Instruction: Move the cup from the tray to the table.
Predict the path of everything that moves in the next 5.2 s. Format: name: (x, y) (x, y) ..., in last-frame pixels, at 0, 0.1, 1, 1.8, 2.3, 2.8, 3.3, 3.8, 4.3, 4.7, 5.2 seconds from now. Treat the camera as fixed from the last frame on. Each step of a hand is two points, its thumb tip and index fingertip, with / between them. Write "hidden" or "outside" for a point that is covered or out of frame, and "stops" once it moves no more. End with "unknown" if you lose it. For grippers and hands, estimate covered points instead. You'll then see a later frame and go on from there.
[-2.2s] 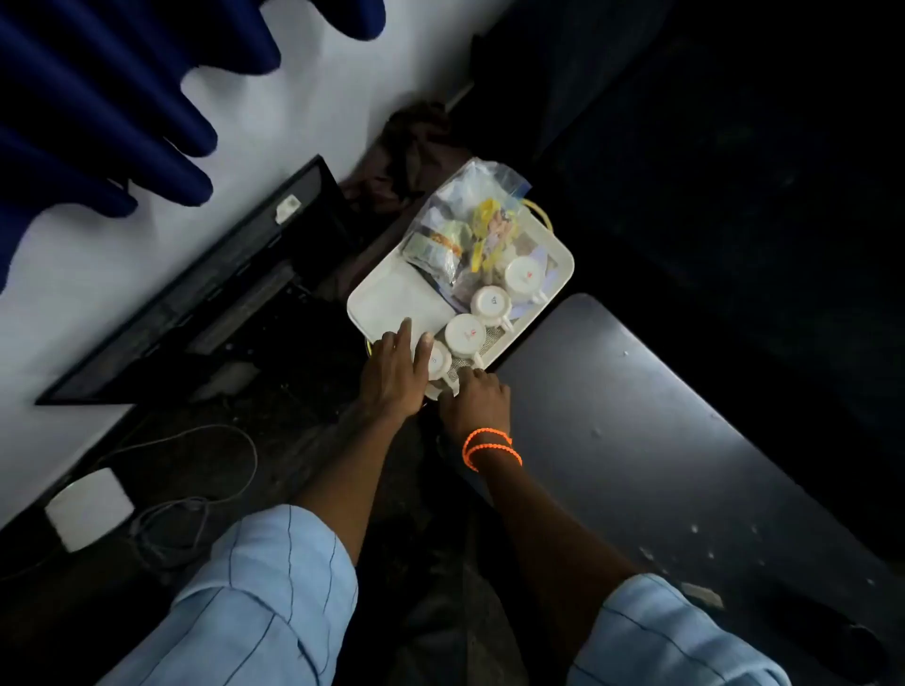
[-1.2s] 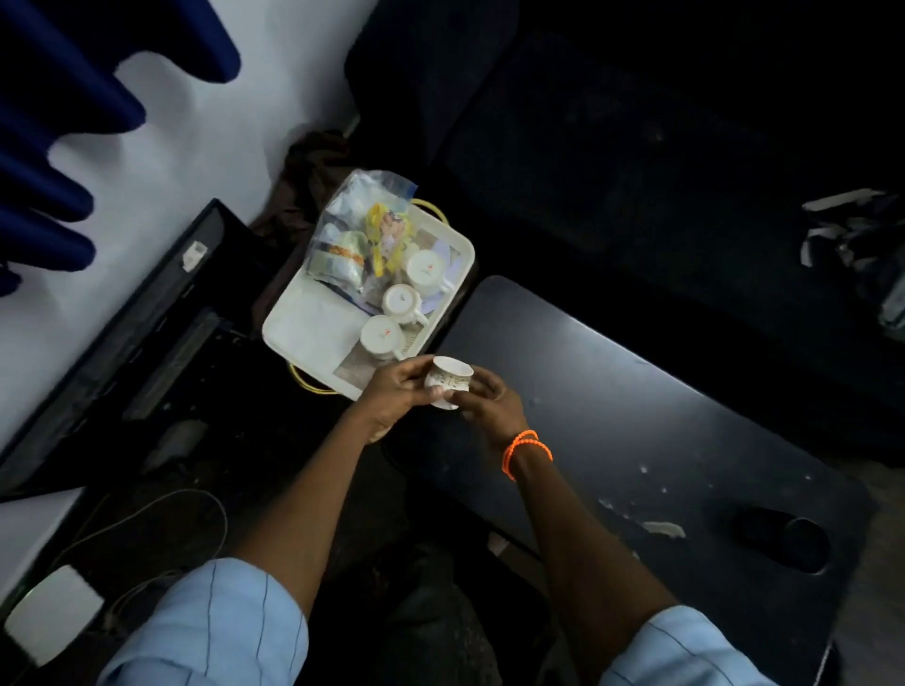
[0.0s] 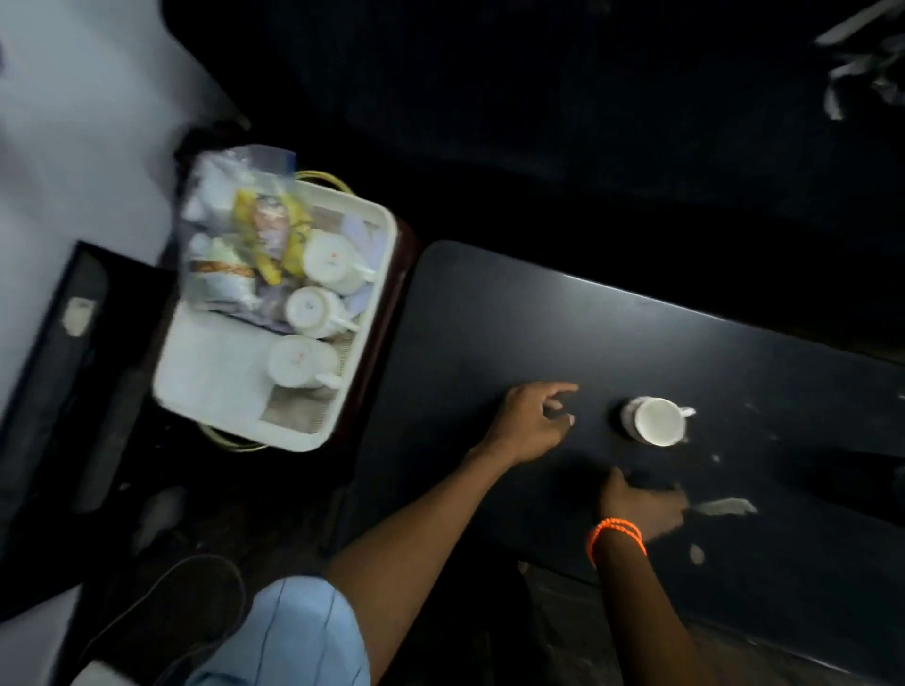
white mug: (301, 362) (301, 362) (298, 374) (561, 404) (613, 417) stops
small white patterned cup: (315, 313) (315, 313) (315, 313) (315, 313) (315, 313) (315, 313) (311, 312) (488, 403) (668, 511) (682, 479) (673, 478)
left hand: (566, 421)/(572, 389) (505, 402)/(509, 381) (281, 367)/(301, 372) (564, 438)/(551, 393) (604, 449)/(593, 399) (391, 347)/(372, 330) (289, 288)/(307, 308) (467, 413)/(480, 379) (631, 501)/(647, 482) (615, 488)/(629, 481) (373, 343)/(383, 332)
right hand: (607, 467)/(653, 477) (553, 466)/(586, 471) (318, 342)/(320, 373) (575, 431)/(579, 403) (632, 455)/(618, 450) (435, 375)/(434, 376) (328, 326)/(338, 310) (482, 423)/(519, 401) (627, 519)/(682, 514) (637, 473)/(690, 477) (535, 439)/(563, 453)

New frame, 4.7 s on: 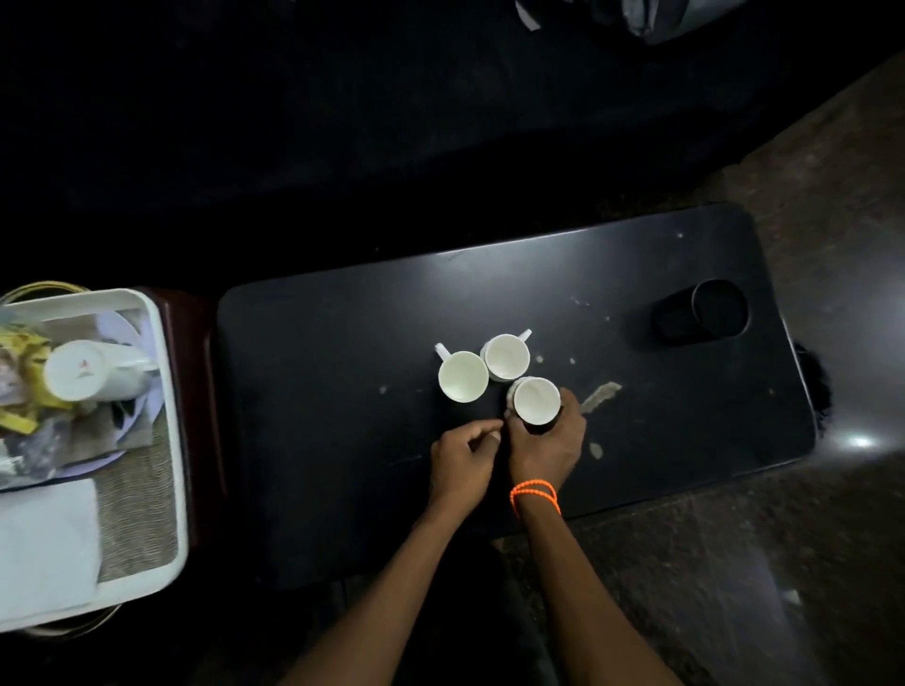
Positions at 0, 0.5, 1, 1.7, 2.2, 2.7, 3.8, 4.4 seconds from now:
small white patterned cup: (534, 400) (524, 405) (524, 405) (524, 405) (524, 405) (524, 405) (541, 409) (568, 467)
white mug: (93, 372) (93, 372) (83, 366) (257, 402) (448, 455) (464, 424) stops
left hand: (494, 438)/(505, 424) (179, 436)/(185, 418) (36, 391)/(79, 387) (217, 401)/(216, 394) (419, 437)/(431, 429) (439, 427)/(438, 409) (547, 406)/(525, 396) (560, 464)/(548, 446)
right hand: (507, 414)/(552, 391) (407, 434)/(444, 431) (61, 386)/(105, 334) (233, 415)/(283, 379) (410, 463)/(452, 449) (438, 435)/(479, 420) (557, 404)/(552, 385) (596, 467)/(582, 449)

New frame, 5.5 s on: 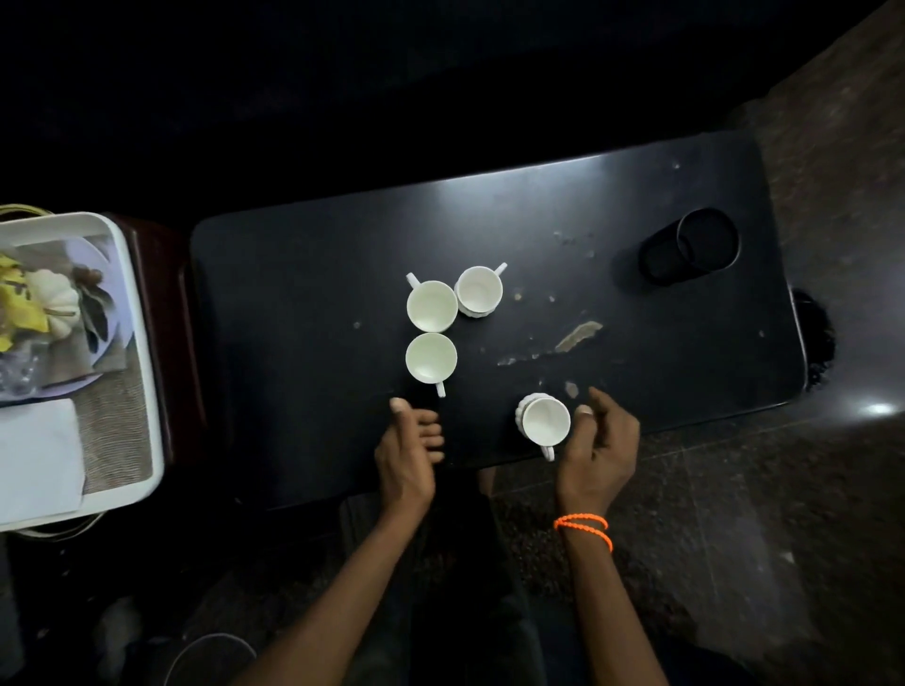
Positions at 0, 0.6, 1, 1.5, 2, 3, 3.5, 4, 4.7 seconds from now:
small white patterned cup: (478, 290) (478, 290) (478, 290) (478, 290) (478, 290) (492, 294) (521, 301) (522, 312) (523, 313)
white mug: (431, 358) (429, 360) (423, 403) (425, 430) (428, 439) (422, 434) stops
left hand: (394, 402)/(437, 416) (386, 335)/(419, 344) (379, 378)/(419, 383) (385, 411)/(411, 410) (391, 419)/(416, 420) (476, 270)/(476, 280) (518, 310)/(505, 303) (495, 316)/(501, 326) (387, 281)/(424, 314)
right hand: (586, 413)/(588, 393) (447, 359)/(449, 342) (446, 410)/(449, 387) (440, 440)/(449, 413) (438, 452)/(453, 424) (514, 282)/(486, 290) (551, 284)/(523, 306) (568, 277)/(548, 294) (449, 278)/(425, 303)

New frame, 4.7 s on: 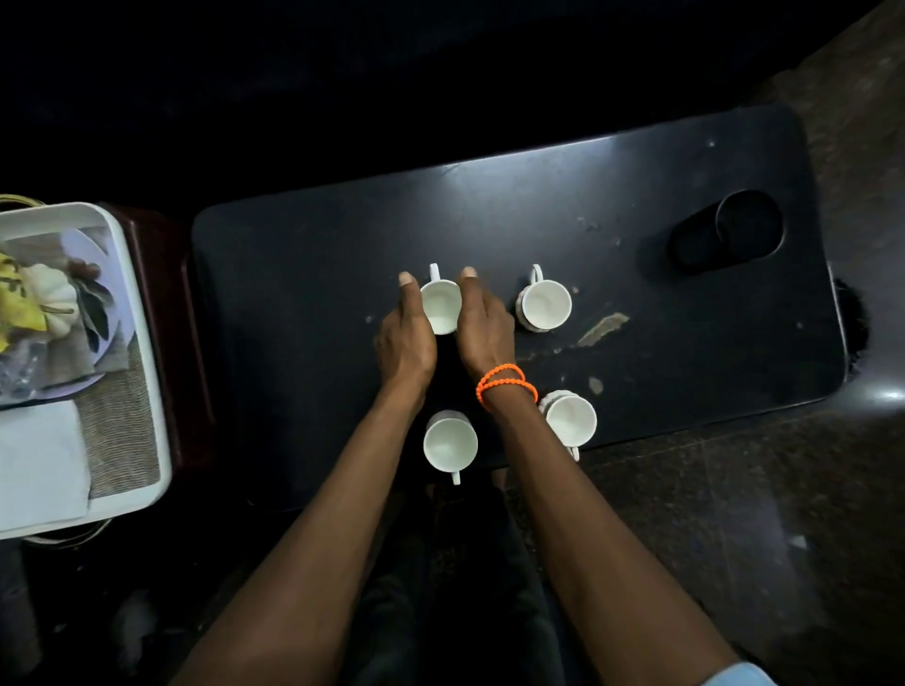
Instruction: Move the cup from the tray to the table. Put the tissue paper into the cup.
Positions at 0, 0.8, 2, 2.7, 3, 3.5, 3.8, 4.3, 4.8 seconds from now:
white tissue paper: (42, 461) (42, 461) (42, 461) (42, 461) (42, 461) (51, 446) (80, 390) (327, 286) (577, 265)
left hand: (402, 274)/(440, 308) (514, 281)/(521, 282) (377, 282)/(429, 293) outside/(8, 446) outside outside outside/(3, 448) (260, 296)/(267, 286) (555, 268)/(549, 239)
right hand: (469, 270)/(442, 297) (570, 280)/(578, 270) (458, 259)/(453, 246) (37, 417)/(54, 391) (29, 445)/(54, 401) outside/(5, 452) (25, 415)/(29, 389) (317, 285)/(324, 282) (594, 286)/(608, 260)

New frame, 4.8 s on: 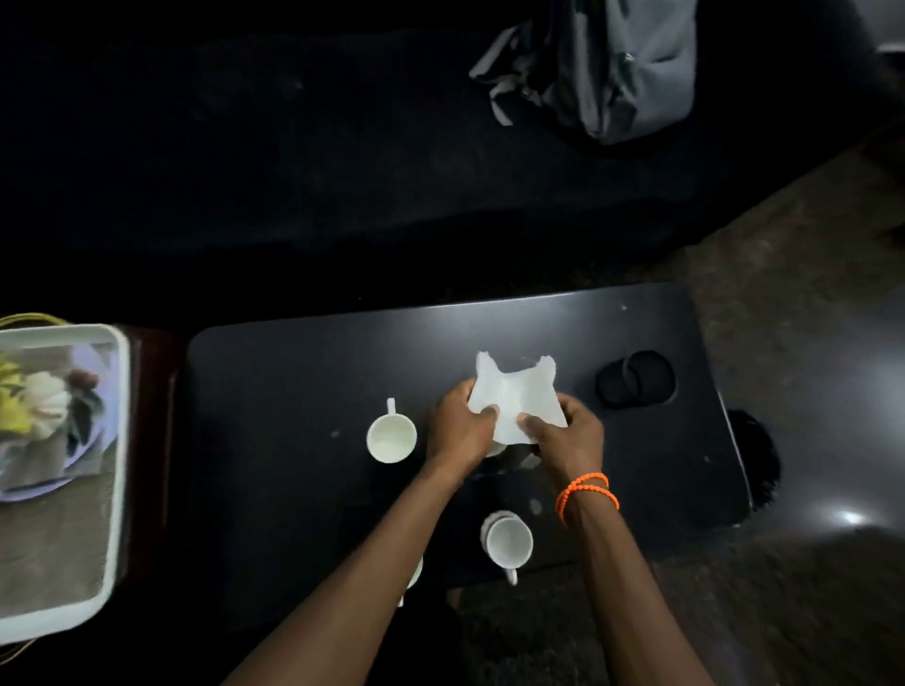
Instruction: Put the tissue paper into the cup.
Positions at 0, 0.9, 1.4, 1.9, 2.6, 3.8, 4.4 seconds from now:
white tissue paper: (515, 400) (667, 379) (653, 374) (659, 382) (608, 468) (607, 458) (607, 458)
black tumbler cup: (636, 380) (639, 369) (636, 372) (640, 391) (591, 477) (579, 459) (579, 459)
left hand: (492, 407)/(489, 381) (660, 376)/(665, 377) (632, 368)/(639, 371) (638, 350)/(647, 377) (575, 435)/(575, 446) (570, 421)/(583, 452) (286, 390)/(326, 391)
right hand: (524, 423)/(536, 401) (688, 379)/(680, 357) (669, 378)/(675, 367) (701, 364)/(657, 379) (656, 449)/(610, 451) (677, 442)/(633, 457) (370, 373)/(412, 353)

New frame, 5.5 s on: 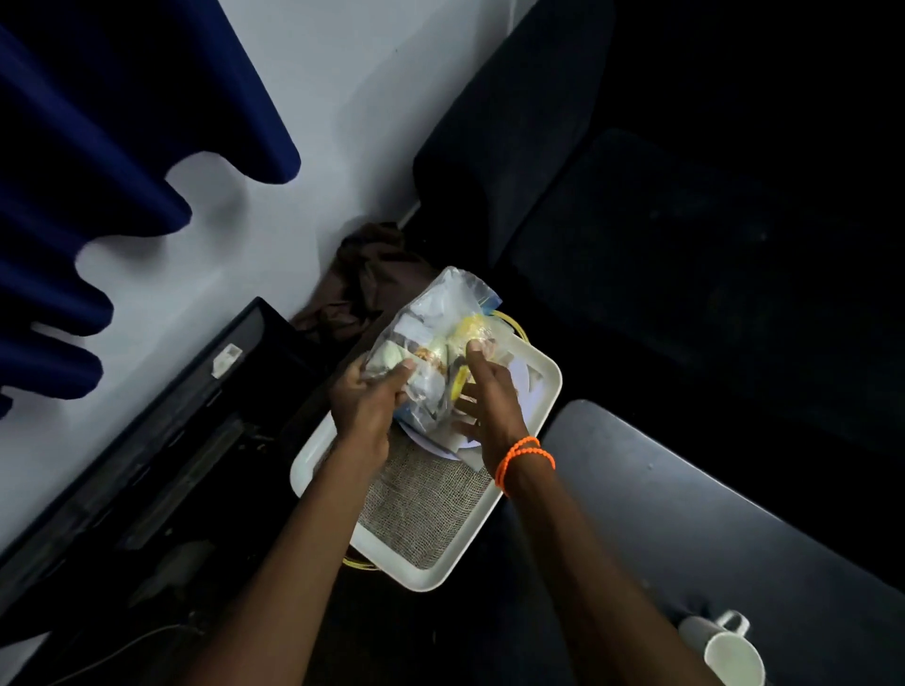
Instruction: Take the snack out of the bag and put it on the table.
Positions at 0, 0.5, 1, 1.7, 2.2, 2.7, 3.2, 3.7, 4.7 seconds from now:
clear zip bag: (433, 349) (587, 386) (623, 499) (674, 510) (684, 542) (689, 561) (614, 516) (650, 536) (622, 538)
green snack packet: (407, 361) hidden hidden (621, 478) (633, 496) (570, 478) (727, 482) (699, 570) (699, 570)
brown snack packet: hidden hidden hidden hidden (627, 562) (610, 552) (595, 543) (611, 556) (793, 508)
left hand: (413, 366)/(383, 352) (521, 436)/(531, 436) (601, 448)/(598, 464) (672, 547)/(659, 541) (563, 481)/(559, 494) (585, 503)/(579, 511) (518, 463)/(510, 483) (565, 491)/(559, 520) (530, 498)/(523, 522)
right hand: (470, 343)/(469, 362) (583, 407)/(549, 386) (640, 498)/(611, 482) (672, 522)/(660, 526) (744, 551)/(756, 541) (576, 496)/(596, 470) (726, 529)/(746, 455) (728, 489)/(763, 476) (760, 535)/(821, 491)

